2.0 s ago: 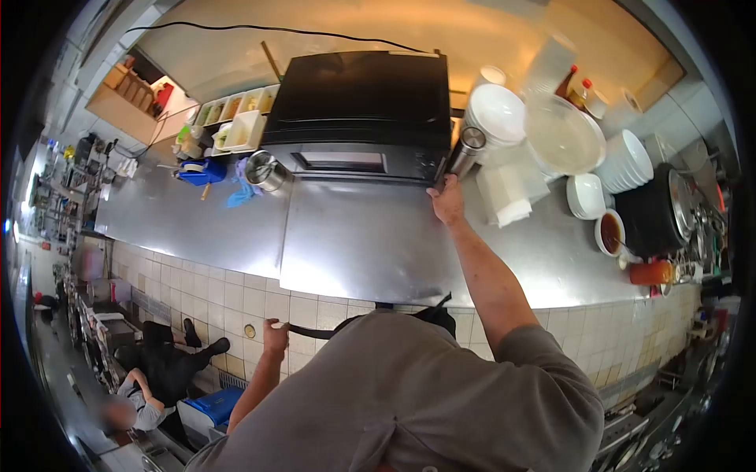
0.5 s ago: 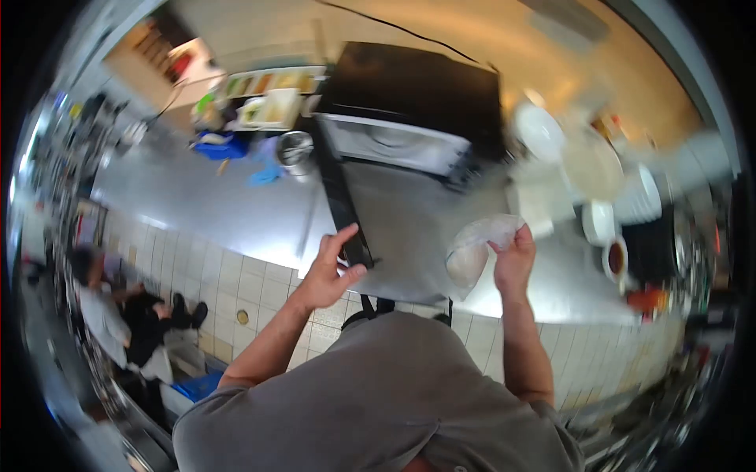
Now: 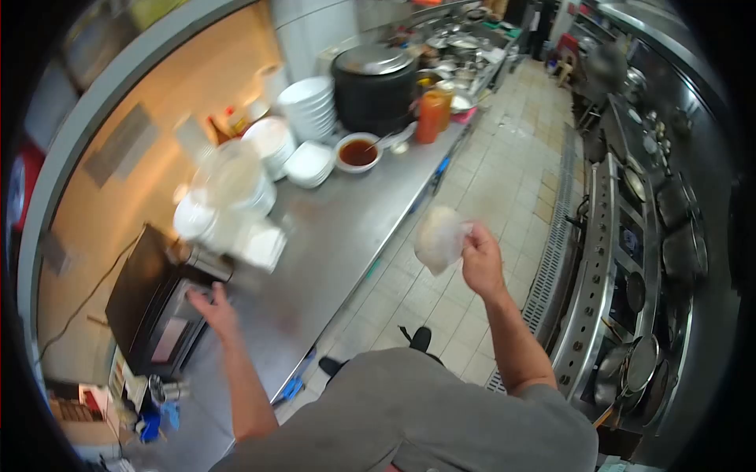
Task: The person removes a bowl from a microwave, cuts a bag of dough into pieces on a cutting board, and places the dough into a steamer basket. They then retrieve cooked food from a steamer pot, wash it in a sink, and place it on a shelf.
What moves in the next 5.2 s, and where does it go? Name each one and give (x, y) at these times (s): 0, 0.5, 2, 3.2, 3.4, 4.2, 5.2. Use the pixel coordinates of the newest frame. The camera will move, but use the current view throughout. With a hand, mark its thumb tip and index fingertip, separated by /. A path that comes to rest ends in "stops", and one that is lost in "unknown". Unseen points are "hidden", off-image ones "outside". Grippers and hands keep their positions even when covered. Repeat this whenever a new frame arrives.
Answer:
black microwave door: (174, 332) (346, 214) hidden hidden hidden hidden hidden
lump of white dough: (437, 238) (523, 204) (578, 90) (532, 25) (521, 21) (504, 28) (504, 28)
clear plastic bag: (442, 238) (535, 195) (579, 88) (532, 23) (521, 18) (507, 26) (507, 26)
steel bowl of pale chopped meat: hidden hidden (525, 16) (515, 18) (515, 22) (505, 57) (494, 50)
left hand: (216, 279)/(194, 276) (514, 180)/(528, 192) (522, 63)/(519, 65) (509, 27)/(507, 27) (514, 31)/(512, 31) (505, 67)/(507, 69) (514, 40)/(517, 43)
right hand: (459, 234)/(454, 231) (564, 169)/(560, 168) (583, 83)/(583, 84) (533, 21)/(533, 21) (522, 15)/(521, 16) (513, 25)/(511, 24) (502, 18)/(501, 20)

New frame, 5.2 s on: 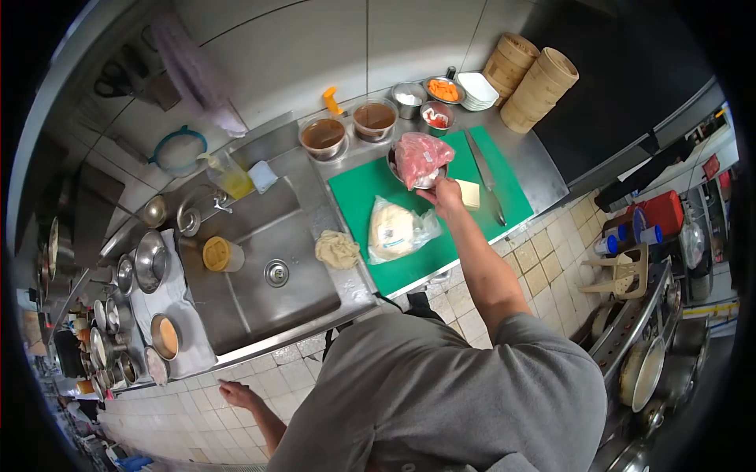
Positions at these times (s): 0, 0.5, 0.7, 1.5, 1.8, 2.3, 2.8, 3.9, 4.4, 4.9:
lump of white dough: (392, 229) (389, 224) (392, 213) (402, 175) stops
clear plastic bag: (399, 229) (409, 226) (390, 202) (404, 168) stops
steel bowl with bagged red meat: (421, 160) (532, 150) (534, 153) (532, 147) stops
black-handled chef's knife: (486, 179) (486, 179) (486, 179) (489, 177) (488, 187) (326, 282) (415, 327) (467, 270) (430, 270) (376, 300)
crumpled beige rag: (337, 249) (337, 249) (337, 249) (334, 249) (343, 263) (351, 292) stops
left hand: (219, 377)/(231, 382) (431, 238)/(422, 210) (398, 172)/(392, 171) (344, 248)/(328, 240) (340, 278)/(341, 270) (278, 350)/(273, 338) (279, 425)/(271, 421) (306, 417)/(299, 415) (308, 399)/(300, 392) (297, 401)/(289, 395)
right hand: (435, 174)/(434, 173) (539, 163)/(536, 162) (539, 166)/(536, 165) (496, 208)/(502, 197) (488, 243)/(493, 229) (355, 316)/(351, 301) (454, 349)/(449, 339) (482, 304)/(482, 288) (455, 300)/(455, 284) (412, 328)/(407, 313)

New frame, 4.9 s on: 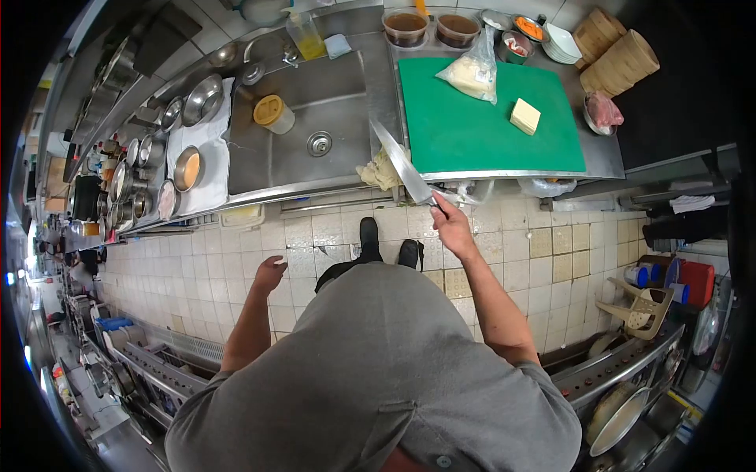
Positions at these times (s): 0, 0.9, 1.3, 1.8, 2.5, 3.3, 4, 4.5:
black-handled chef's knife: (406, 170) (393, 184) (486, 203) (486, 158) (400, 163) (424, 192) (483, 194) (482, 149)
left hand: (286, 262)/(281, 255) (293, 288)/(289, 281) (280, 294)/(276, 291) (281, 278)/(278, 274) (284, 298)/(280, 294) (291, 294)/(287, 290) (295, 14)/(297, 8) outside
right hand: (432, 207)/(432, 191) (411, 207)/(406, 204) (501, 241)/(495, 235) (495, 187)/(498, 171) (423, 198)/(424, 177) (442, 218)/(444, 205) (472, 238)/(474, 243) (448, 208)/(454, 201)

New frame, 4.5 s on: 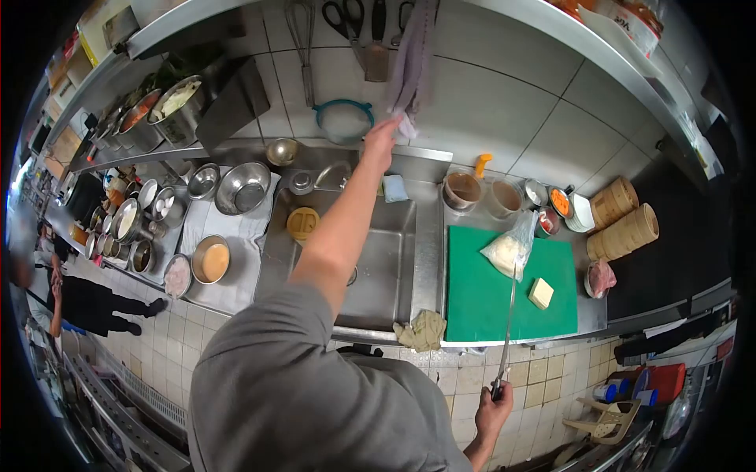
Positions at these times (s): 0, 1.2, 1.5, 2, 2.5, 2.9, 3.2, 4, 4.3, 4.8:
clear plastic bag: (510, 247) (510, 247) (510, 247) (510, 247) (510, 247) (510, 247) (506, 248) (505, 282) (491, 300) (491, 300)
black-handled chef's knife: (508, 330) (458, 250) (566, 312) (581, 272) (584, 294) stops
lavender towel: (410, 77) (389, 104) (414, 98) stops
round bamboo steamer basket: (619, 196) (619, 196) (619, 196) (619, 196) (621, 191) (603, 219) (554, 266) (571, 262) (587, 234) (535, 248)
left hand: (394, 119)/(396, 117) (396, 123)/(397, 129) (438, 227)/(435, 227) (483, 255)/(482, 252) (479, 267)/(476, 265) (482, 267)/(472, 256) (480, 259)/(475, 254) (478, 307)/(479, 307) (466, 327)/(469, 327) (468, 331)/(472, 330)
right hand: (485, 388)/(491, 385) (480, 310)/(486, 303) (560, 344)/(566, 342) (595, 274)/(607, 264) (621, 196)/(624, 195) (620, 239)/(614, 236) (576, 269)/(572, 268) (569, 283)/(571, 270) (582, 261)/(583, 256) (530, 262)/(530, 262)

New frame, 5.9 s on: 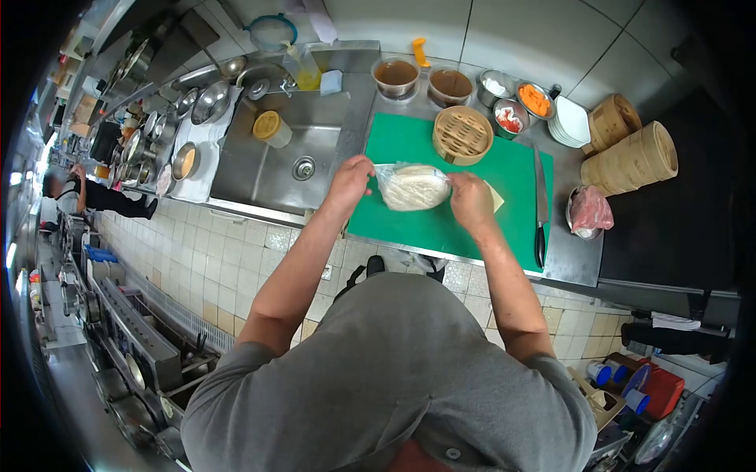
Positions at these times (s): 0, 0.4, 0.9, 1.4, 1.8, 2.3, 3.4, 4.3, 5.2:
lump of white dough: (415, 189) (418, 186) (411, 170) (393, 169) (398, 153) (421, 170) (402, 197) stops
clear plastic bag: (411, 185) (414, 182) (408, 165) (401, 160) (419, 139) (495, 310) hidden hidden hidden
black-handled chef's knife: (540, 204) (540, 204) (540, 204) (540, 204) (540, 204) (540, 204) (540, 204) (466, 188) (239, 23)
lavender towel: (319, 19) (319, 19) (319, 19) (319, 19) (319, 19) (319, 19) (319, 19) outside (212, 16)
left hand: (370, 164)/(374, 166) (380, 168)/(383, 171) (369, 140)/(373, 147) (388, 140)/(393, 137) (398, 153)/(382, 121) (425, 172)/(418, 144) (344, 256)/(339, 227) (319, 9)/(323, 7) (257, 14)/(270, 12)
right hand: (454, 180)/(450, 177) (439, 161)/(441, 162) (437, 151)/(438, 152) (417, 162)/(418, 155) (444, 146)/(439, 145) (491, 321)/(491, 313) (520, 286)/(516, 289) (452, 268)/(458, 269) (271, 64)/(278, 55)

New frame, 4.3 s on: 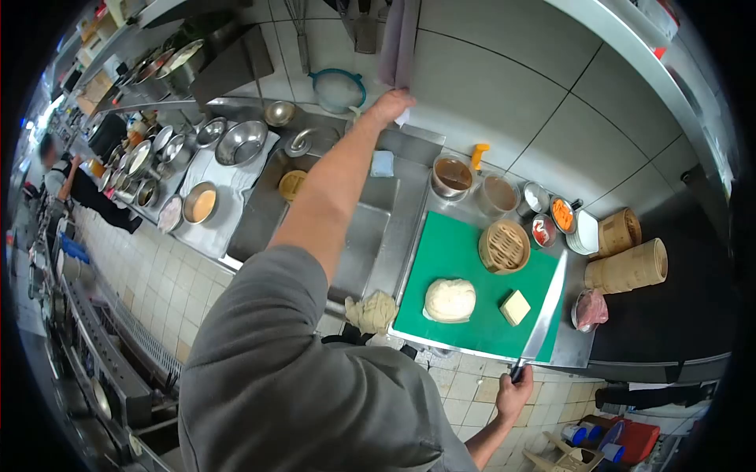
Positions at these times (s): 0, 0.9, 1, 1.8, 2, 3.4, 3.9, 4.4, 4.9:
black-handled chef's knife: (542, 321) (367, 87) (395, 142) (507, 370) (477, 341) (461, 312) (461, 312) (461, 302) (463, 323)
lavender towel: (399, 59) (363, 71) (362, 68) hidden hidden hidden hidden hidden (422, 113)
left hand: (418, 94)/(414, 90) (380, 86)/(390, 88) (376, 81)/(382, 86) (457, 313)/(457, 275) (452, 296)/(456, 281) (455, 297)/(457, 290) stops
right hand: (506, 373)/(513, 374) (385, 157)/(395, 149) (398, 196)/(408, 190) (495, 394)/(496, 392) (476, 374)/(480, 370) (463, 350)/(465, 341) (463, 350)/(465, 345) (463, 339)/(463, 332) (463, 352)/(465, 348)

